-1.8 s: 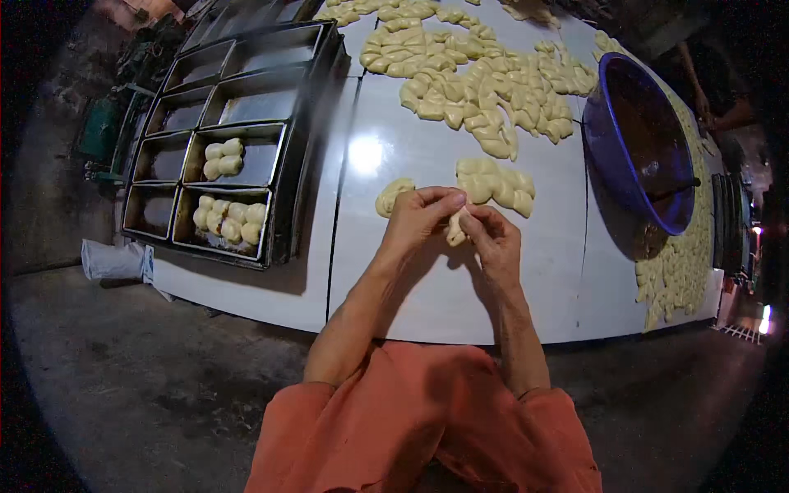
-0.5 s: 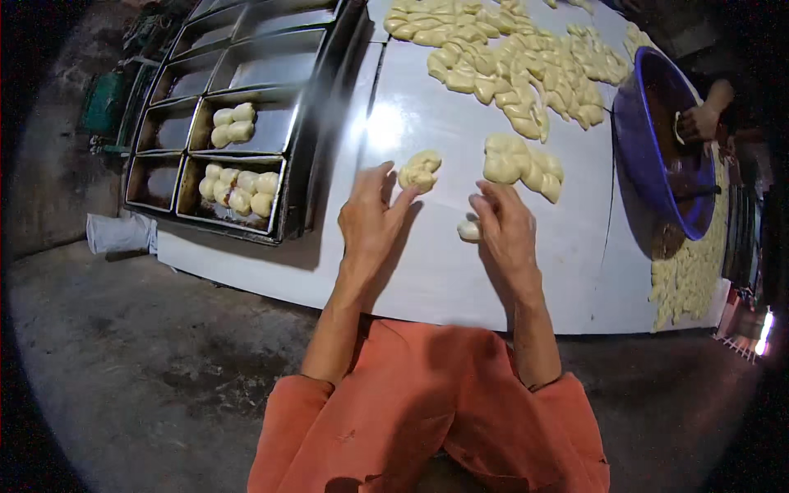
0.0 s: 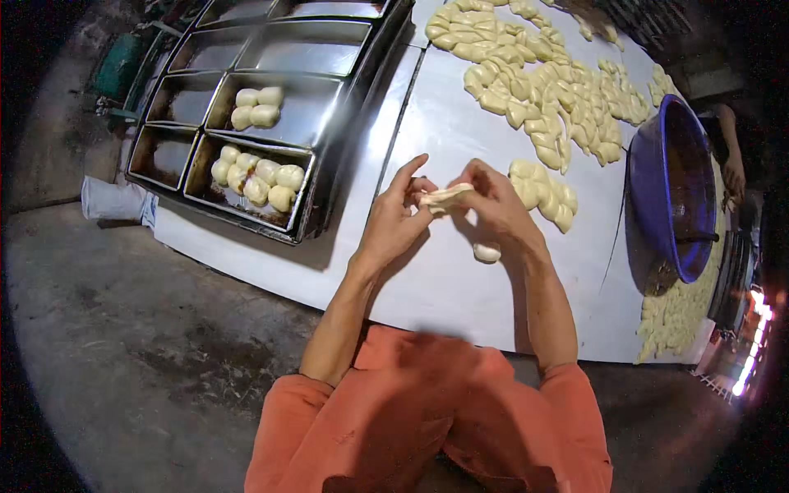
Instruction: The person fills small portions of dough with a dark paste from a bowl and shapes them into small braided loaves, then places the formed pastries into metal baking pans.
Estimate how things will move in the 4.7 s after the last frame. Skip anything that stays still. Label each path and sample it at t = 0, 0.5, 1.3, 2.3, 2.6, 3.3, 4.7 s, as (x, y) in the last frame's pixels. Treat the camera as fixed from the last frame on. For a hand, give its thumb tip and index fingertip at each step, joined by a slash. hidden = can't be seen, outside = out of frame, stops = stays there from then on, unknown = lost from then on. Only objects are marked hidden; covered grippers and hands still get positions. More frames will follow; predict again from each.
small filled dough bun: (445, 197) (455, 201) (462, 213) (559, 231) (620, 267) hidden (520, 213)
left hand: (430, 206)/(425, 158) (453, 214)/(449, 182) (439, 214)/(450, 192) (540, 221)/(537, 174) (616, 292)/(616, 212) (579, 242)/(579, 224) (523, 186)/(519, 184)
right hand: (464, 194)/(456, 185) (468, 199)/(468, 188) (450, 215)/(453, 211) (541, 224)/(557, 219) (625, 258)/(619, 251) (647, 207)/(646, 209) (522, 223)/(523, 199)

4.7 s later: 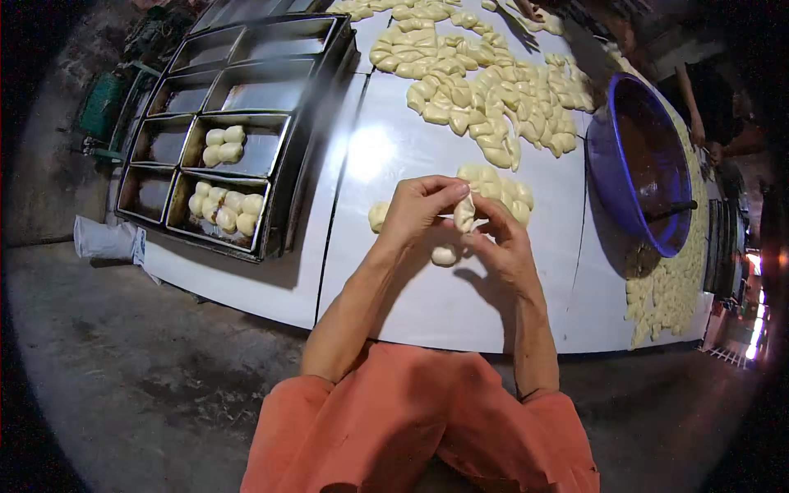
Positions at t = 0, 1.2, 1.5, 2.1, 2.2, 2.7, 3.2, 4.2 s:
small filled dough bun: (444, 255) (444, 255) (444, 255) (432, 241) (423, 229) (257, 156) (251, 154) (253, 125)
small filled dough bun: (465, 213) (442, 235) (446, 223) (433, 229) (421, 216) (256, 142) (250, 137) (248, 113)
left hand: (465, 187)/(465, 187) (423, 235)/(400, 196) (452, 251)/(415, 197) (336, 269)/(329, 247) (279, 234)/(272, 215) (214, 146)/(215, 133) (226, 155)/(228, 136) (229, 160)/(228, 135)
right hand: (469, 222)/(468, 200) (455, 231)/(453, 220) (460, 219)/(454, 215) (435, 242)/(433, 223) (424, 235)/(423, 205) (269, 157)/(268, 129) (257, 147)/(268, 132) (270, 109)/(277, 104)

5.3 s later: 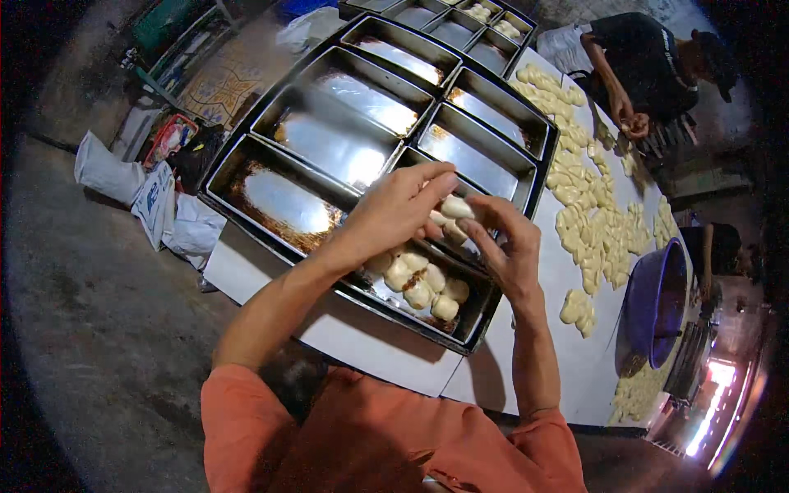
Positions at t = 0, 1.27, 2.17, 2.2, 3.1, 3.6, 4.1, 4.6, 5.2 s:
small filled dough bun: (457, 207) (460, 206) (475, 216) stops
small filled dough bun: hidden hidden (527, 325) (530, 330) (556, 343) (560, 344) (559, 343) (583, 358) (575, 358)
left hand: (454, 186)/(449, 174) (434, 219)/(442, 192) (525, 340)/(523, 316) (527, 338)/(521, 318) (545, 338)/(542, 329) (547, 347)/(543, 333) (550, 340)/(546, 331) (528, 324)/(531, 287) (571, 354)/(567, 343)
right hand: (465, 220)/(473, 192) (467, 231)/(466, 204) (528, 322)/(524, 319) (531, 324)/(525, 321) (562, 344)/(558, 325) (561, 345)/(557, 337) (557, 342)/(551, 335) (593, 345)/(574, 341) (567, 354)/(568, 351)

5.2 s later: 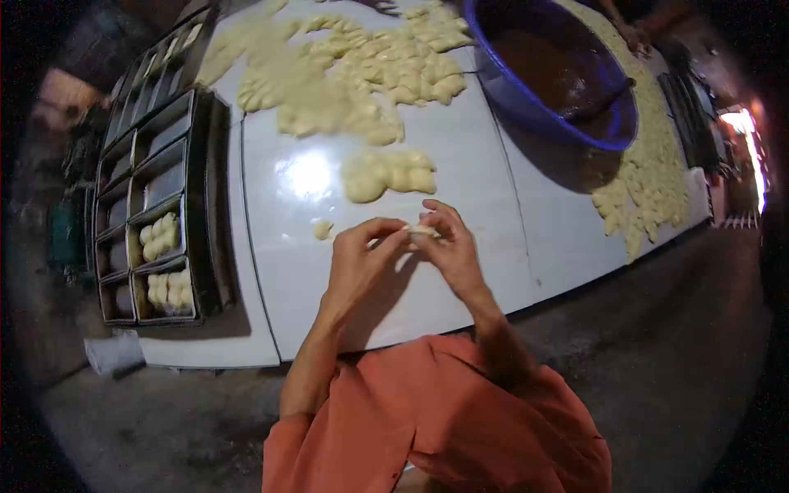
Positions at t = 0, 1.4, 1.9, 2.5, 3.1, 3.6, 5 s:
small filled dough bun: (420, 230) (541, 100) (455, 169) (378, 196) (387, 212) (378, 229) hidden
left hand: (403, 232)/(399, 220) (459, 191)/(458, 182) (435, 168)/(448, 170) (370, 195)/(371, 187) (379, 212)/(380, 196) (369, 219)/(378, 220) (429, 185)/(421, 156)
right hand: (417, 231)/(422, 224) (533, 84)/(535, 90) (470, 139)/(464, 137) (382, 206)/(381, 197) (383, 216)/(391, 192) (386, 219)/(388, 212) (521, 153)/(504, 147)

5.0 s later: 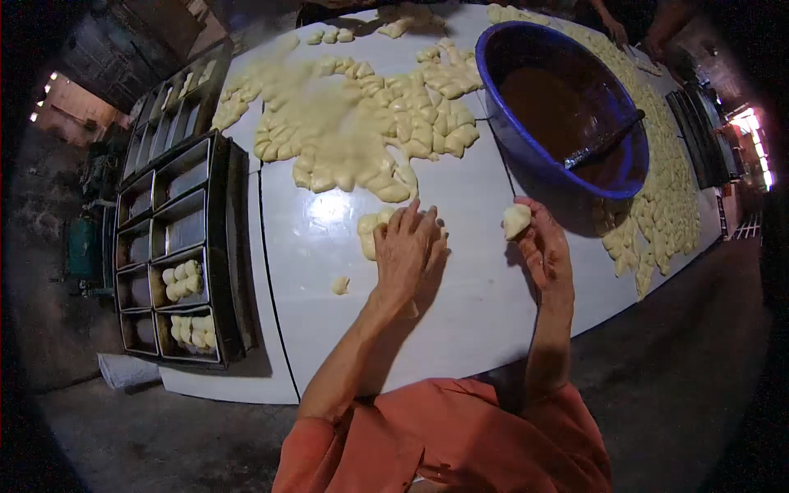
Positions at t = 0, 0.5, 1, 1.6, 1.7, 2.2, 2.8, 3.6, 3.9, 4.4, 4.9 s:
small filled dough bun: (515, 221) (488, 252) (528, 218) (546, 159) (548, 153) (505, 191) (390, 248) (393, 257) (393, 270) (404, 295) (404, 295)
small filled dough bun: hidden hidden hidden hidden hidden hidden hidden hidden hidden (431, 237) (473, 260)
left hand: (445, 243)/(437, 215) (471, 259)/(460, 229) (515, 272)/(492, 217) (464, 268)/(460, 249) (467, 268)/(464, 249) (449, 224)/(463, 208) (374, 244)/(377, 230) (386, 261)/(393, 245) (395, 267)/(403, 257) (383, 275)/(376, 257) (419, 240)/(425, 213)
right hand: (534, 213)/(517, 204) (481, 254)/(488, 244) (547, 194)/(542, 186) (550, 168)/(548, 163) (549, 158)/(548, 156) (517, 152)/(509, 154) (391, 265)/(394, 227) (392, 266)/(397, 248) (402, 254)/(410, 249) (428, 264)/(434, 247) (482, 260)/(490, 253)

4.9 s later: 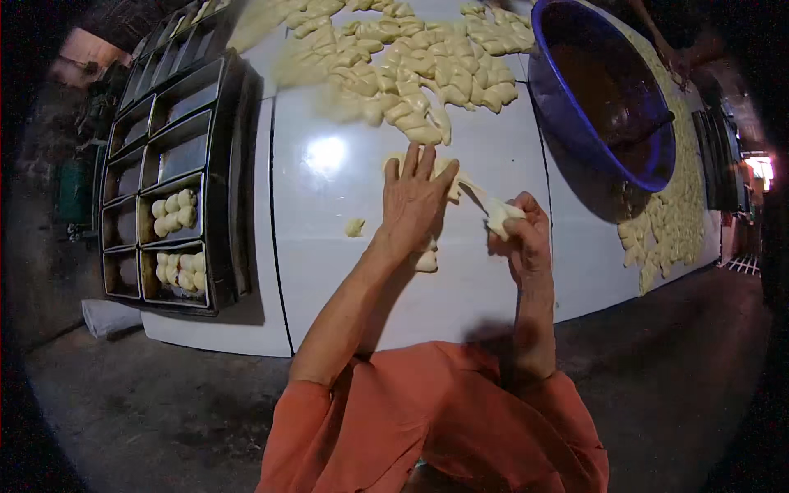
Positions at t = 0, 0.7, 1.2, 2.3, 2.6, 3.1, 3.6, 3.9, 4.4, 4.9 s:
small filled dough bun: (501, 216) (531, 221) (616, 139) (484, 199) (463, 208) (466, 216) (456, 241) (448, 247) stops
soft pale dough portion: hidden hidden hidden hidden hidden hidden hidden (446, 172) (468, 174) (480, 181)
left hand: (441, 187)/(451, 159) (530, 208)/(519, 173) (541, 223)/(535, 194) (467, 194)/(467, 184) (465, 196)/(464, 185) (458, 212)/(464, 201) (438, 223)/(438, 208) (407, 208)/(396, 182) (432, 195)/(420, 153) (432, 194)/(432, 161)
right hand: (511, 217)/(518, 211) (523, 225)/(531, 216) (625, 125)/(619, 117) (481, 219)/(492, 187) (462, 210)/(462, 198) (467, 219)/(476, 209) (465, 252)/(466, 235) (465, 224)/(463, 214) (463, 174)/(464, 168) (471, 185)/(475, 178)

